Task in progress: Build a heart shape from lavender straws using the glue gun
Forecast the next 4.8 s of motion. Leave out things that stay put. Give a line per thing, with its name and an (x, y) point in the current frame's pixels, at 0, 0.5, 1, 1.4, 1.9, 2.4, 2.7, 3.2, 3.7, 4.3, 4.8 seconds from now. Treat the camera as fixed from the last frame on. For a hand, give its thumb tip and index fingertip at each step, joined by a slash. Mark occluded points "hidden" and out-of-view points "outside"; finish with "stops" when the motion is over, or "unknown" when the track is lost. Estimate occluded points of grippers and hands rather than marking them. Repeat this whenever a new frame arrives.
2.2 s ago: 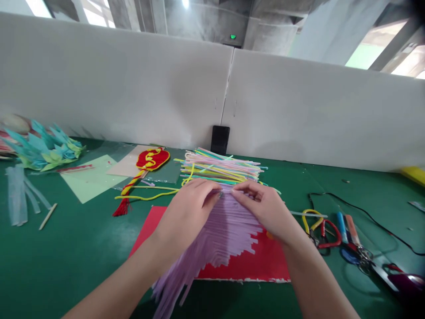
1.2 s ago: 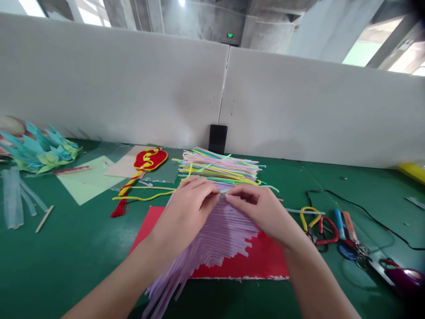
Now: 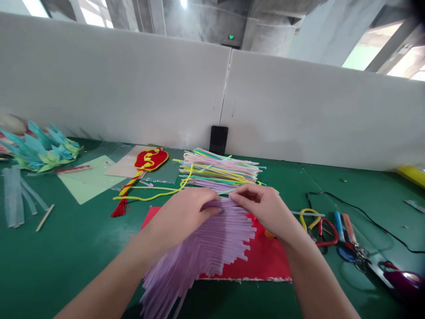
lavender pipe-cleaner heart: (203, 246) (184, 235) (225, 248) (217, 244) (216, 245) (216, 245) (216, 242) (221, 204) (229, 208) (221, 214) (218, 215)
yellow glue gun: (269, 234) (261, 214) (260, 210) (261, 206) (279, 207) (280, 208) (281, 208) (283, 211) stops
left hand: (218, 206)/(219, 210) (196, 195)/(195, 200) (198, 190)/(196, 193) (196, 206)/(193, 211) (196, 206)/(193, 212) (197, 206)/(195, 208) (193, 207)/(193, 203) (189, 201)/(190, 195) (204, 215)/(200, 196) (196, 209)/(188, 193) (188, 207)/(184, 195)
right hand: (229, 195)/(229, 200) (267, 209)/(271, 218) (263, 222)/(267, 226) (269, 221)/(274, 226) (289, 221)/(292, 225) (289, 216)/(293, 221) (287, 213)/(280, 216) (256, 237)/(255, 211) (263, 211)/(262, 202) (254, 212)/(256, 204) (253, 211)/(259, 197)

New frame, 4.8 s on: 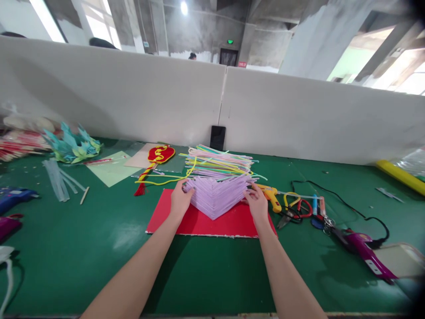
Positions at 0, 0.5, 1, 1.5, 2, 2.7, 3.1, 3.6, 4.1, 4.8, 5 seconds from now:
small bunch of lavender pipe cleaners: hidden hidden hidden hidden hidden hidden (223, 158) (228, 146) (193, 167) (192, 171) (195, 165)
left hand: (193, 189)/(189, 180) (212, 201)/(216, 188) (218, 207)/(221, 195) stops
right hand: (244, 191)/(250, 182) (242, 193)/(244, 188) (224, 176)/(222, 174) (221, 174)/(219, 174) (222, 174)/(221, 173) (222, 164)/(218, 164) (225, 160)/(223, 163) (229, 152)/(227, 151) (207, 165)/(200, 165) (196, 171)/(196, 172) (198, 167)/(197, 168)

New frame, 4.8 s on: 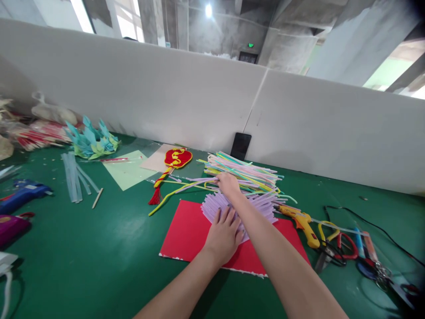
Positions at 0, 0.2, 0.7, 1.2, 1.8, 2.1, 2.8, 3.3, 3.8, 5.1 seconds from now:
yellow glue gun: (302, 222) (302, 222) (302, 222) (302, 222) (302, 222) (301, 221) (325, 220) (314, 227) (316, 230) (316, 230)
small bunch of lavender pipe cleaners: (211, 180) (215, 174) (214, 173) (224, 176) (312, 205) (316, 227) (332, 222) (320, 232) (341, 225) (277, 228)
right hand: (216, 181)/(215, 182) (218, 177)/(216, 177) (220, 177)/(218, 177) (223, 180)/(217, 174) (307, 208)/(309, 213) (303, 228)/(313, 235) (327, 228)/(332, 236) (316, 235)/(320, 242) (340, 228)/(332, 229) (273, 228)/(276, 223)

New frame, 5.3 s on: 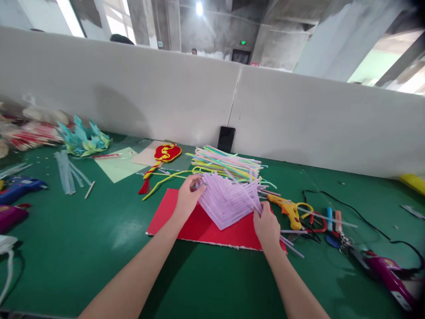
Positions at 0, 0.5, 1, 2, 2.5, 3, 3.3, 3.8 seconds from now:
lavender pipe-cleaner heart: (225, 200) (228, 210) (224, 206) (201, 166) (208, 169) (231, 205) (227, 198) (225, 196)
small bunch of lavender pipe cleaners: (259, 208) (261, 201) (264, 201) (281, 194) (288, 196) (275, 195) (267, 195) (265, 196)
left hand: (204, 186)/(203, 179) (198, 200)/(200, 192) (198, 194)/(201, 182) (174, 176)/(174, 167) (179, 179)/(179, 168) (205, 192)/(202, 180) (204, 191)/(197, 173) (201, 193)/(196, 173)
right hand: (256, 208)/(258, 207) (259, 208)/(260, 207) (261, 205)/(259, 207) (273, 199)/(261, 204) (278, 199)/(266, 204) unknown

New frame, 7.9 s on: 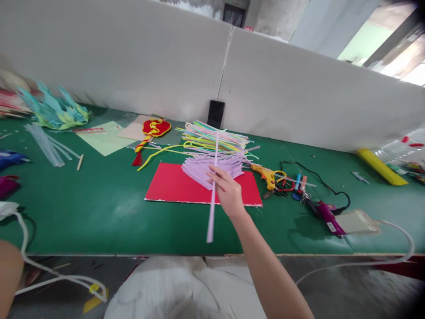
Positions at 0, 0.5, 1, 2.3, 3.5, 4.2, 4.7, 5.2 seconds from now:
small bunch of lavender pipe cleaners: (214, 186) (237, 170) (232, 167) (218, 167) (214, 169) (213, 168) (214, 167) (219, 168)
right hand: (214, 181)/(206, 174) (231, 163)/(232, 160) (234, 163)/(229, 162) (219, 167)/(218, 176) (221, 166)/(221, 174) (224, 165)/(222, 173) stops

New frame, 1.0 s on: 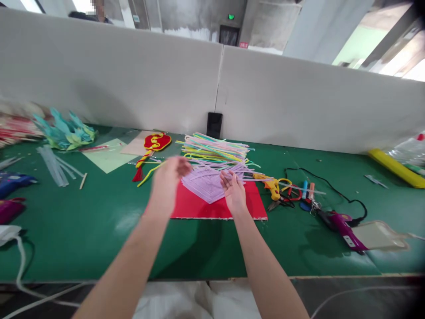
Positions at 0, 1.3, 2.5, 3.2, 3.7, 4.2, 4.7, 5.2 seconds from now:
small bunch of lavender pipe cleaners: (232, 178) (218, 179) (213, 181) (213, 180) (214, 180) (219, 180) stops
left hand: (193, 162)/(195, 161) (218, 185)/(214, 182) (218, 185)/(215, 181) (218, 183)/(212, 179) (216, 181)/(212, 179) (219, 184)/(215, 189) (221, 188)/(218, 190) (219, 188)/(216, 192)
right hand: (234, 174)/(229, 173) (218, 179)/(219, 188) (220, 178)/(221, 186) (223, 177)/(223, 185) (224, 177)/(223, 185) (225, 177)/(223, 186) (224, 177)/(222, 184) (223, 178)/(220, 183)

